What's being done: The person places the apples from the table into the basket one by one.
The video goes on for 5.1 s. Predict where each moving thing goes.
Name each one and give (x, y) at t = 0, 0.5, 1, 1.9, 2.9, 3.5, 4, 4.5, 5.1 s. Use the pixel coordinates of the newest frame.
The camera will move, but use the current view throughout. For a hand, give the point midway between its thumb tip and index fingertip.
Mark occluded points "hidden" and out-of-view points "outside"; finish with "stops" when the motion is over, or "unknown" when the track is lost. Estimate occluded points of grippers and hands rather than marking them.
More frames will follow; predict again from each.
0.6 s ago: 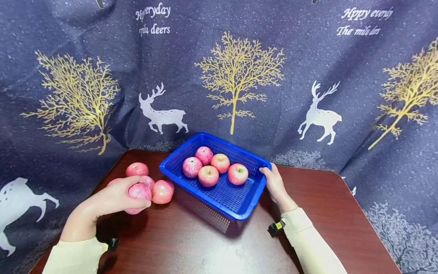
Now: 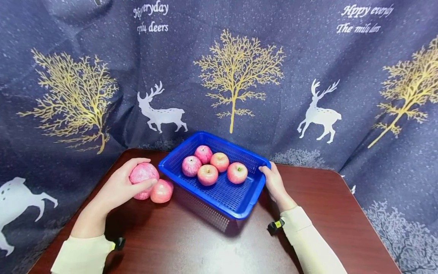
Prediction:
pink-red streaked apple: (144, 177) (156, 171) (177, 162) (212, 167) (226, 181) (227, 186) (224, 188) (223, 188) (221, 189)
left hand: (150, 171) (162, 164) (182, 156) (223, 164) (235, 186) (233, 195) stops

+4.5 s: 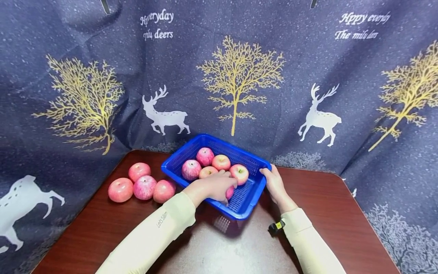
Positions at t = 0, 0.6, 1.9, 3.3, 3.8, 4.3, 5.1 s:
left hand: (230, 199) (231, 198) (215, 172) (153, 162) (140, 171) (129, 183) (128, 187)

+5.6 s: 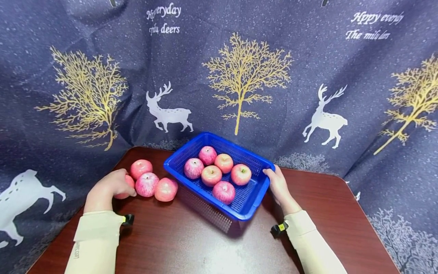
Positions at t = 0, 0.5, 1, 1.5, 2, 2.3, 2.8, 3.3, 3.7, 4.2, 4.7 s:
salmon-red apple: (123, 186) (122, 186) (122, 177) (127, 164) (137, 158) (148, 156) (162, 157) (173, 159) (186, 160) (209, 165) (229, 174)
left hand: (128, 188) (126, 187) (126, 177) (130, 161) (139, 154) (150, 151) (164, 152) (176, 155) (190, 157) (215, 162) (234, 175)

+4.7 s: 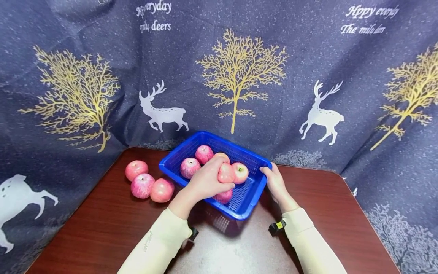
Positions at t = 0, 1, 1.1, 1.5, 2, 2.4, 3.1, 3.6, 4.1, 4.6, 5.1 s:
salmon-red apple: (224, 174) (237, 180) (238, 180) (242, 181) (242, 185) (239, 191) stops
left hand: (230, 174) (243, 181) (244, 181) (248, 180) (246, 187) (243, 192) (243, 187) (239, 184) (227, 174) (205, 158) (181, 149)

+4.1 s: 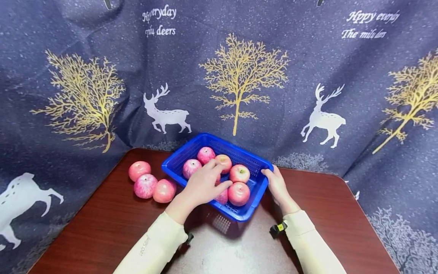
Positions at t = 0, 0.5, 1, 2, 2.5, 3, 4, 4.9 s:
left hand: (229, 176) (207, 159) (184, 150) (148, 149) (146, 154) (146, 159) (141, 164) (141, 166)

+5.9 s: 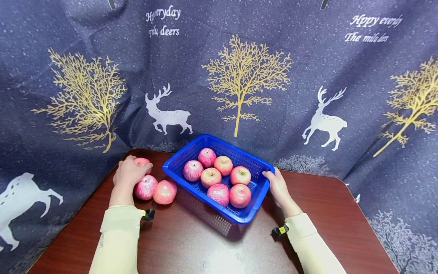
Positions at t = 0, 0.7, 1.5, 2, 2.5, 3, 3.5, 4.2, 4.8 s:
red apple: (141, 167) (149, 158) (160, 151) (174, 150) (191, 154) (206, 159) (225, 162) (243, 172) (250, 176)
left hand: (142, 163) (149, 152) (159, 145) (175, 143) (193, 149) (209, 156) (228, 159) (248, 169) (254, 173)

